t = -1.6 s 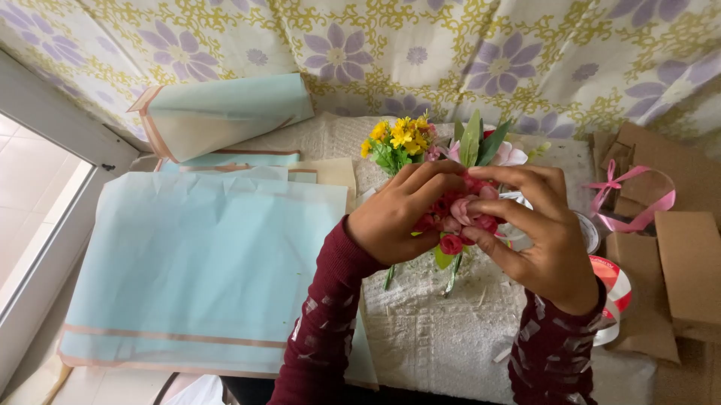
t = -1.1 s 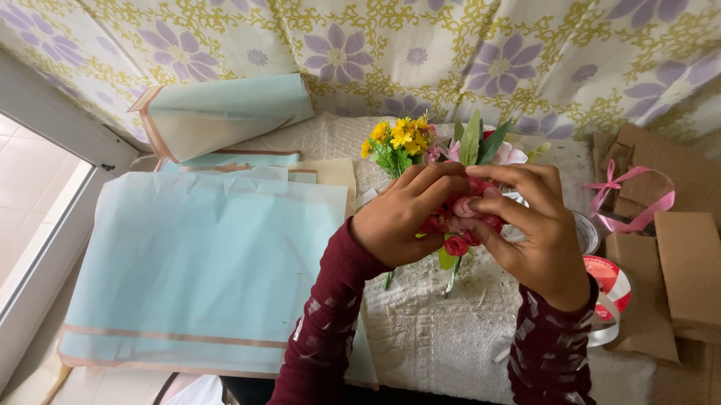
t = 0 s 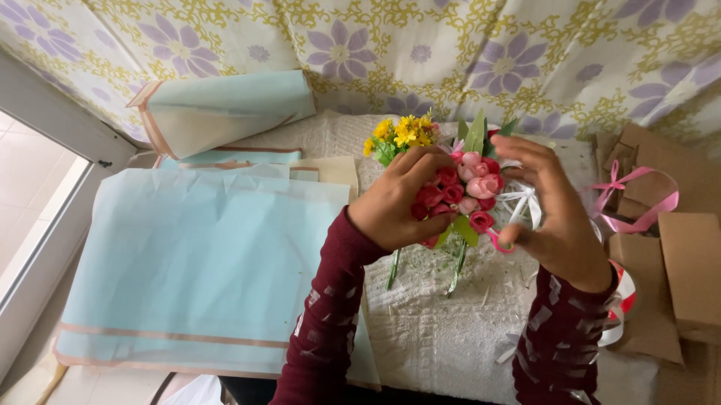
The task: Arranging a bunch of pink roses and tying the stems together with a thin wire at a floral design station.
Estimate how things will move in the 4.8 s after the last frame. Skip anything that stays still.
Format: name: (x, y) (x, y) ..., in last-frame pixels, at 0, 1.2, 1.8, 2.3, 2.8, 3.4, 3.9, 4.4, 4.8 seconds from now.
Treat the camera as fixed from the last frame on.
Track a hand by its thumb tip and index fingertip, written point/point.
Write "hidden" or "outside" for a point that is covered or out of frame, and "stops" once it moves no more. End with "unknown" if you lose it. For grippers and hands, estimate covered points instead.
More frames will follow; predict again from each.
bunch of pink roses: (460, 196) (476, 173) (474, 202) (441, 153) (454, 146) (449, 154) (474, 205) (474, 215) (458, 171)
left hand: (453, 218)/(456, 166) (478, 195)/(486, 161) (487, 218)/(481, 149) (477, 195)/(473, 142) (491, 191)/(478, 181) (485, 202)/(496, 166) (480, 209)/(495, 168) (476, 223)/(488, 191) (478, 211)/(475, 167)
right hand: (509, 238)/(498, 150) (457, 220)/(528, 147) (464, 254)/(460, 163) (572, 193)/(532, 157) (477, 184)/(488, 185) (501, 184)/(508, 186) (461, 277)/(479, 169) (452, 288)/(482, 172) (457, 274)/(549, 144)

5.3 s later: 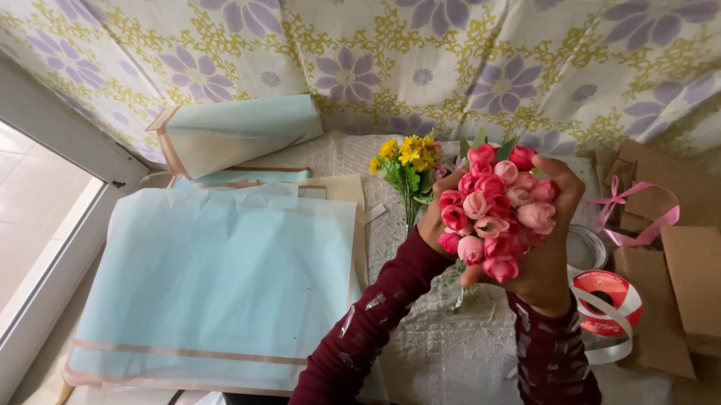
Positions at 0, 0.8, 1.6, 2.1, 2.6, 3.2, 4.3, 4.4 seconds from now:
bunch of pink roses: (496, 208) (492, 210) (471, 207) (486, 227) (471, 188) (483, 199) (476, 205) (468, 211)
left hand: (498, 225)/(487, 167) (487, 262)/(475, 150) (457, 236)/(450, 157) (486, 299)/(494, 170) (476, 221)/(450, 166) (479, 233)/(469, 178) (431, 231)/(445, 143) (488, 253)/(475, 158)
right hand: (468, 288)/(543, 164) (484, 264)/(513, 186) (462, 225)/(469, 177) (492, 182)/(488, 177) (590, 208)/(539, 145) (438, 252)/(440, 213) (442, 228)/(444, 217) (444, 228)/(446, 218)

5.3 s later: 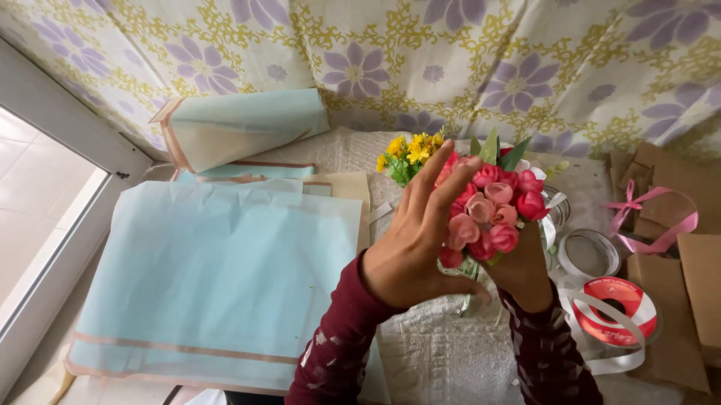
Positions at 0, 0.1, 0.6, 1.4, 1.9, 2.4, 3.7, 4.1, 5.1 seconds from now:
bunch of pink roses: (491, 207) (490, 199) (501, 200) (497, 206) (490, 207) (497, 214) (485, 227) (488, 224) (480, 218)
left hand: (493, 296)/(471, 165) (494, 252)/(461, 149) (494, 239)/(493, 159) (498, 229)/(494, 188) (483, 214)/(479, 208) (471, 217)/(473, 217) (475, 231)/(457, 222) (468, 232)/(472, 224) (471, 233)/(468, 206)
right hand: (449, 227)/(473, 163) (453, 236)/(489, 159) (487, 239)/(535, 155) (483, 238)/(495, 175) (475, 235)/(484, 187) (473, 245)/(485, 191) (489, 241)/(489, 206) (487, 234)/(489, 203) (490, 214)/(486, 201)

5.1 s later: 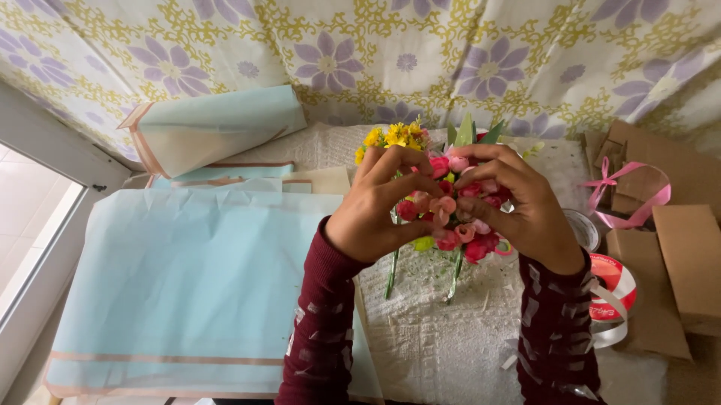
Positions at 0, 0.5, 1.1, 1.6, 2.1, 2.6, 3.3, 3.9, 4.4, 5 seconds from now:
bunch of pink roses: (453, 205) (458, 208) (463, 204) (466, 205) (467, 212) (464, 210) (467, 214) (448, 187) (449, 193) (448, 193)
left hand: (445, 221)/(440, 194) (447, 207)/(458, 191) (450, 210)/(458, 189) (438, 199)/(452, 184) (455, 209)/(464, 196) (450, 205)/(450, 194) (455, 216)/(460, 184) (423, 195)/(415, 172) (431, 202)/(423, 179) (426, 205)/(418, 181)
right hand: (462, 200)/(458, 188) (459, 201)/(456, 187) (467, 200)/(461, 185) (467, 203)/(462, 182) (473, 206)/(478, 178) (482, 213)/(485, 179) (479, 193)/(475, 174) (470, 215)/(470, 183) (467, 232)/(465, 217) (468, 221)/(469, 199)

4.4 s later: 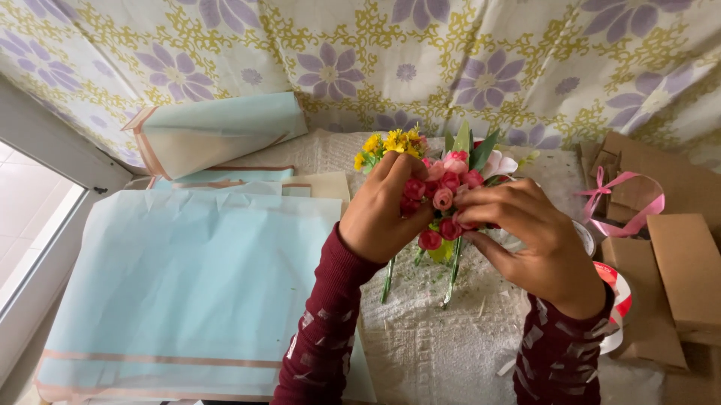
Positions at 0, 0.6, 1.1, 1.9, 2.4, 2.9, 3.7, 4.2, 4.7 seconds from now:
right hand: (462, 236)/(460, 220) (463, 225)/(464, 203) (468, 216)/(468, 195) (471, 222)/(468, 203) (463, 223)/(458, 204) (463, 229)/(467, 212) (442, 243)/(449, 224) (443, 243)/(444, 229) (443, 238)/(441, 219)

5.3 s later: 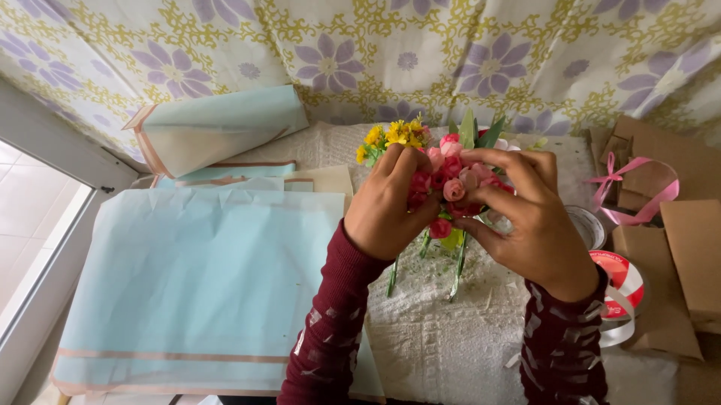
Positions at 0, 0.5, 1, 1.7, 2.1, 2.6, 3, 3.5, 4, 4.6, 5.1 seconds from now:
bunch of pink roses: (454, 186) (455, 188) (453, 187) (455, 184) (441, 185) (438, 184) (434, 183) stops
left hand: (436, 198)/(425, 178) (439, 199)/(428, 180) (435, 198)/(422, 180) (438, 199)/(424, 180) (422, 197)/(408, 180) (413, 196)/(400, 178) (409, 196)/(396, 178) stops
right hand: (449, 224)/(456, 198) (457, 222)/(470, 208) (462, 227)/(467, 200) (444, 233)/(455, 220) (481, 234)/(492, 187) (471, 231)/(471, 189) (462, 224)/(467, 192) (468, 220)/(470, 193) (468, 213)/(471, 196) (486, 206)/(463, 199) (467, 227)/(467, 201)

